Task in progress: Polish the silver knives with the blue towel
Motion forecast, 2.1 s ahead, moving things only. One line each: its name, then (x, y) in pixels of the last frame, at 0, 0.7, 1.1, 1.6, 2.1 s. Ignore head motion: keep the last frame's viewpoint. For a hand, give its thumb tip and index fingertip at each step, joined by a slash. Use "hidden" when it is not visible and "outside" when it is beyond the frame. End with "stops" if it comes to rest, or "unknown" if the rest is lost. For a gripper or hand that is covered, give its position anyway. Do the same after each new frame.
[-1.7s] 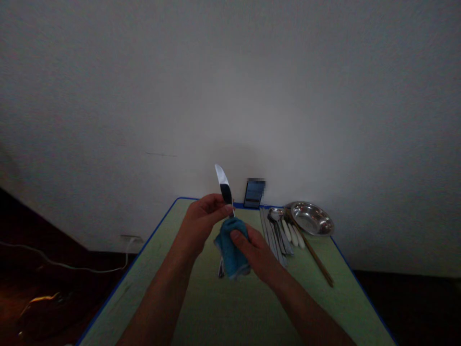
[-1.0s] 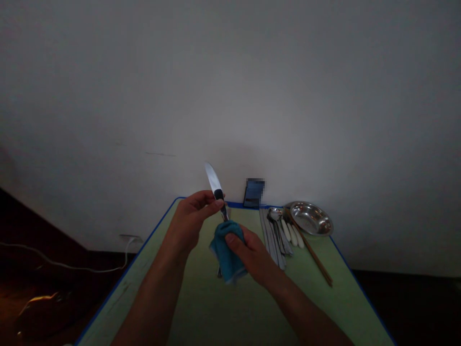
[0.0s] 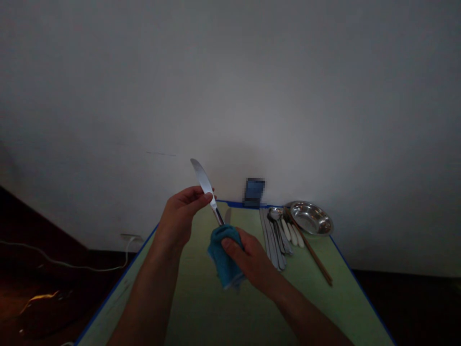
silver table knife: (212, 200) (209, 197) (209, 196) (198, 192) (245, 218)
blue towel: (226, 256) (232, 256) (237, 257) (268, 243) (310, 227)
left hand: (215, 195)/(212, 192) (210, 191)/(207, 189) (209, 191)/(205, 189) (197, 187)/(192, 186) (247, 208)/(243, 208)
right hand: (222, 240)/(222, 248) (228, 240)/(229, 248) (232, 240)/(230, 247) (264, 223)/(256, 229) (316, 205)/(298, 208)

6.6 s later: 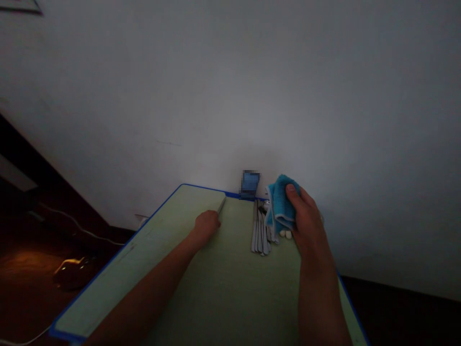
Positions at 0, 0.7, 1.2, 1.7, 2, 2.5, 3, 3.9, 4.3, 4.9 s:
silver table knife: (218, 215) (216, 209) (231, 196) (238, 196) (237, 196) (238, 201) (234, 206) (227, 210) (225, 205) (228, 206)
blue towel: hidden (269, 205) (263, 203) (259, 200) (255, 202) (259, 204) (263, 204) (272, 201) (273, 201) (247, 211)
left hand: (220, 223)/(216, 219) (215, 210)/(214, 214) (234, 195)/(231, 201) (238, 197)/(236, 203) (238, 197)/(237, 204) (237, 202)/(235, 208) (233, 207)/(231, 212) (225, 213)/(224, 218) (223, 206)/(222, 212) (228, 207)/(225, 212)

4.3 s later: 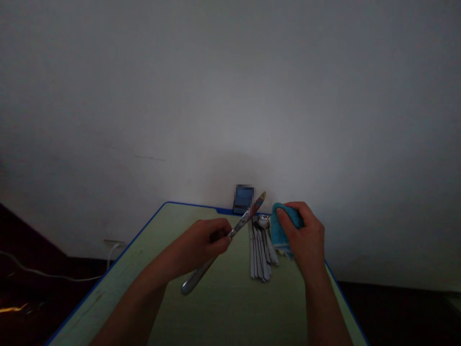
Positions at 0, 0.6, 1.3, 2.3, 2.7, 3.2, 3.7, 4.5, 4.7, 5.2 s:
silver table knife: (229, 236) (233, 238) (232, 247) (228, 241) (233, 233) (233, 234) (233, 238) (231, 246) (230, 244) (237, 229)
blue towel: (285, 228) (257, 243) (271, 232) (285, 224) (262, 243) (262, 246) (271, 240) (284, 232) (285, 228) (260, 222)
left hand: (228, 240)/(226, 246) (233, 240)/(230, 246) (232, 249)/(233, 256) (228, 244)/(225, 251) (237, 234)/(233, 240) (237, 235)/(234, 241) (236, 241)/(231, 247) (233, 249)/(228, 255) (233, 248)/(228, 255) (239, 235)/(237, 239)
right hand: (279, 211)/(282, 210) (250, 229)/(250, 225) (267, 216)/(267, 214) (283, 206)/(285, 203) (258, 222)/(254, 214) (257, 222)/(253, 216) (266, 217)/(263, 212) (283, 212)/(280, 205) (287, 209)/(285, 201) (275, 212)/(277, 203)

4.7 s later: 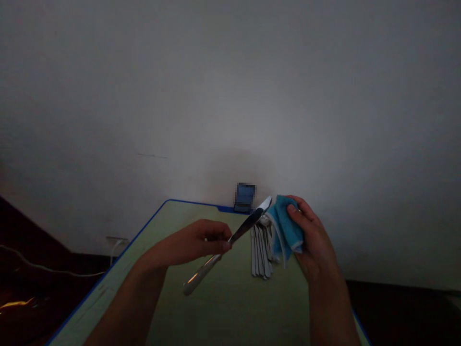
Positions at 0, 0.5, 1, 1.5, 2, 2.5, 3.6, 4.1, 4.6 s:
silver table knife: (230, 242) (237, 227) (248, 228) (253, 234) (253, 238) (252, 247) (243, 258) (243, 236) (241, 220)
blue towel: (285, 226) (260, 220) (254, 225) (259, 227) (262, 225) (266, 222) (280, 212) (275, 211) (253, 225)
left hand: (232, 246)/(227, 253) (239, 233)/(236, 237) (246, 237)/(246, 243) (252, 243)/(249, 251) (249, 247)/(249, 253) (253, 254)/(245, 262) (240, 265)/(236, 271) (244, 246)/(239, 252) (242, 231)/(244, 219)
right hand: (288, 207)/(286, 199) (275, 209)/(277, 201) (256, 218)/(271, 203) (259, 216)/(276, 201) (262, 214)/(279, 200) (269, 211)/(286, 199) (290, 202)/(296, 196) (288, 202)/(289, 197) (255, 214)/(258, 205)

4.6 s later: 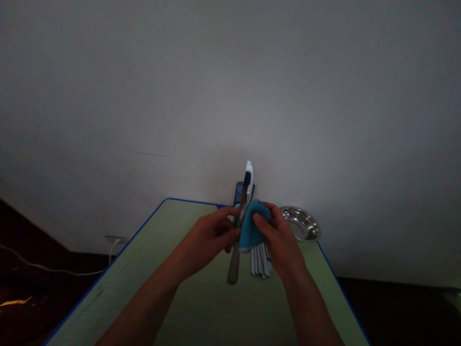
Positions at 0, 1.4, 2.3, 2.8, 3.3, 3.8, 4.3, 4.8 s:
silver table knife: (241, 220) (243, 223) (236, 230) (233, 228) (223, 218) (215, 212) (206, 205) (202, 203)
blue towel: (253, 225) (244, 239) (238, 247) (238, 248) (234, 250) (234, 253) stops
left hand: (242, 231)/(244, 219) (236, 242)/(247, 221) (236, 218)/(232, 226) (231, 215)/(229, 220) (217, 203)/(216, 210) (208, 200)/(207, 206) (200, 194)/(199, 199) (194, 191)/(193, 195)
right hand: (256, 214)/(258, 205) (238, 228)/(241, 218) (233, 236)/(234, 229) (232, 236)/(232, 230) (229, 238)/(229, 233) (227, 241)/(226, 236) (227, 243)/(226, 238) (226, 245)/(226, 239)

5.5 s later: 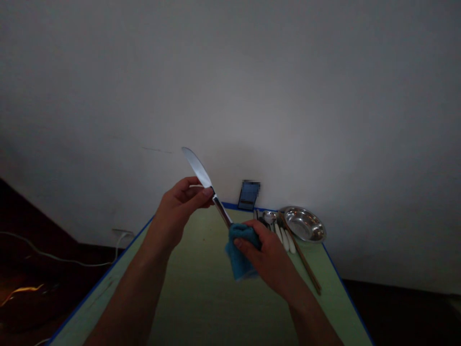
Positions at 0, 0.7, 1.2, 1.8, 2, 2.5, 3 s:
silver table knife: (215, 197) (212, 195) (200, 189) (218, 199) (222, 201) (230, 207) (237, 210)
blue towel: (243, 251) (245, 251) (251, 246) (272, 227) (282, 225) (298, 221) (304, 221)
left hand: (213, 192)/(208, 185) (214, 194)/(202, 179) (203, 187)/(190, 175) (222, 198)/(210, 184) (226, 200)/(216, 188) (234, 205)/(226, 194) (242, 208)/(233, 200)
right hand: (238, 239)/(236, 235) (238, 239)/(238, 233) (245, 234)/(244, 228) (270, 214)/(270, 210) (282, 211)/(280, 207) (303, 207)/(301, 204) (310, 207)/(308, 205)

